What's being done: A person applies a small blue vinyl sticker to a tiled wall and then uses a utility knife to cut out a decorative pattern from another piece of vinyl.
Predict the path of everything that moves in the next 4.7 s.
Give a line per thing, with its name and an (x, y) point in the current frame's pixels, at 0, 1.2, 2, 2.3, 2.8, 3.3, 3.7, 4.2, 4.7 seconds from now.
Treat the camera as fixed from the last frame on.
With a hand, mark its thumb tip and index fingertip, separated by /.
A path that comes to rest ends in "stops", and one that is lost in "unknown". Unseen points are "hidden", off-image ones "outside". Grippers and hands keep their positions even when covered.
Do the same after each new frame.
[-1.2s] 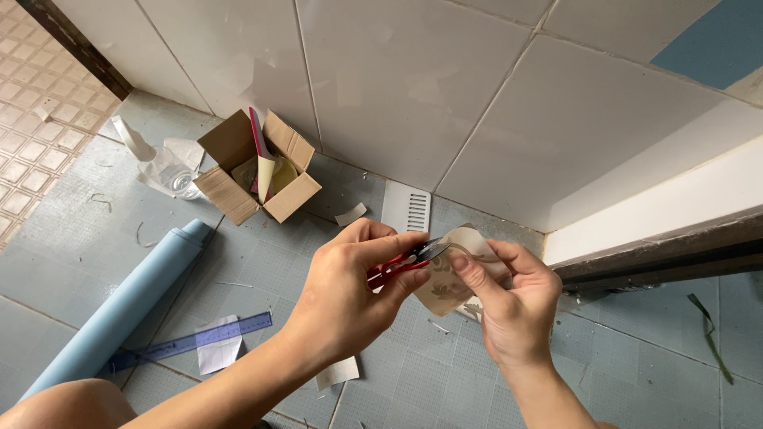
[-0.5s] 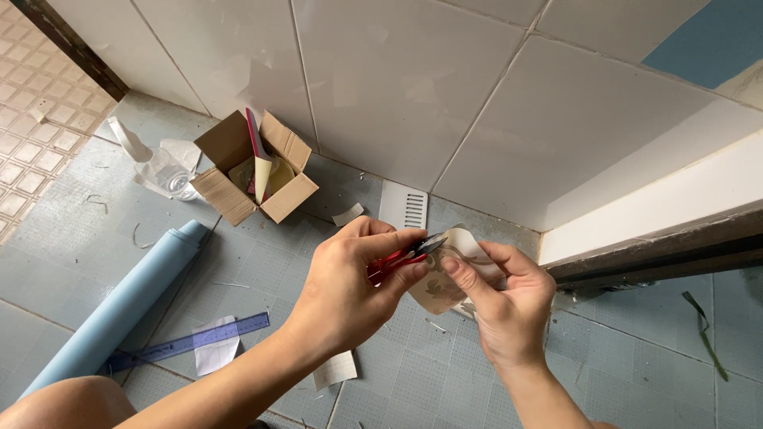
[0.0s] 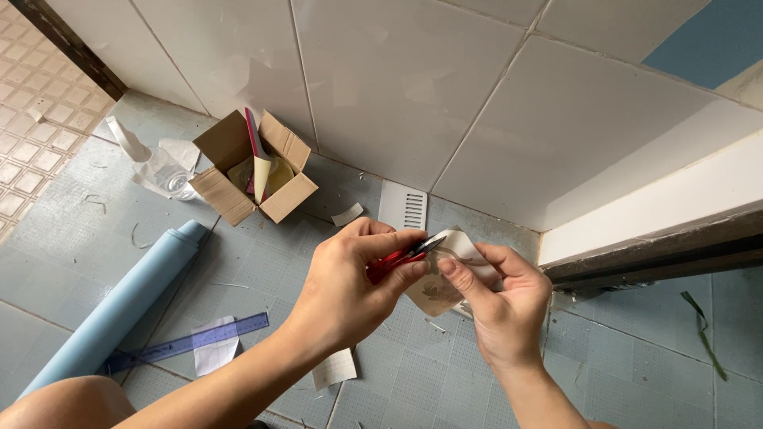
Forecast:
red-handled snips: (403, 256) (403, 247) (361, 162) (356, 95) (474, 1) (506, 1) outside (633, 10) outside
beige floral-patterned vinyl piece: (445, 274) (436, 275) (436, 206) (450, 127) (575, 30) (593, 38) (667, 39) (699, 48) (748, 4)
left hand: (417, 268)/(423, 240) (422, 260)/(423, 234) (412, 181)/(402, 170) (412, 100)/(407, 103) (535, 0)/(526, 19) (560, 8)/(556, 11) (637, 4)/(632, 7) (666, 33)/outside outside
right hand: (451, 269)/(460, 246) (437, 268)/(445, 247) (444, 207)/(443, 177) (480, 135)/(483, 96) (670, 23)/outside (614, 61)/(642, 33) (717, 88)/outside (726, 85)/(723, 81) outside

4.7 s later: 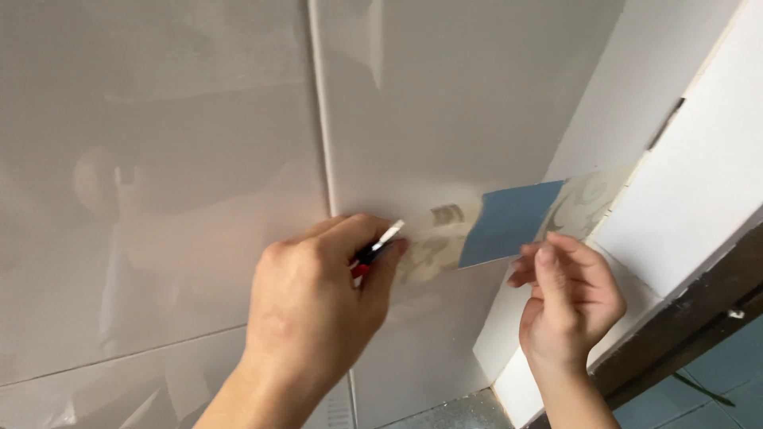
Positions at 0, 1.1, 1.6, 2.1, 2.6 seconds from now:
red-handled snips: (367, 257) (384, 282) (376, 293) (530, 133) (536, 120)
beige floral-patterned vinyl piece: (434, 238) (444, 238) (451, 282) (563, 150) (570, 138)
left hand: (389, 251)/(392, 241) (401, 271)/(402, 259) (419, 280)/(416, 271) (508, 149)/(509, 151) (512, 133)/(508, 147)
right hand: (542, 257)/(548, 241) (523, 221)/(538, 202) (484, 274)/(495, 253) (590, 157)/(616, 151) (594, 150)/(607, 141)

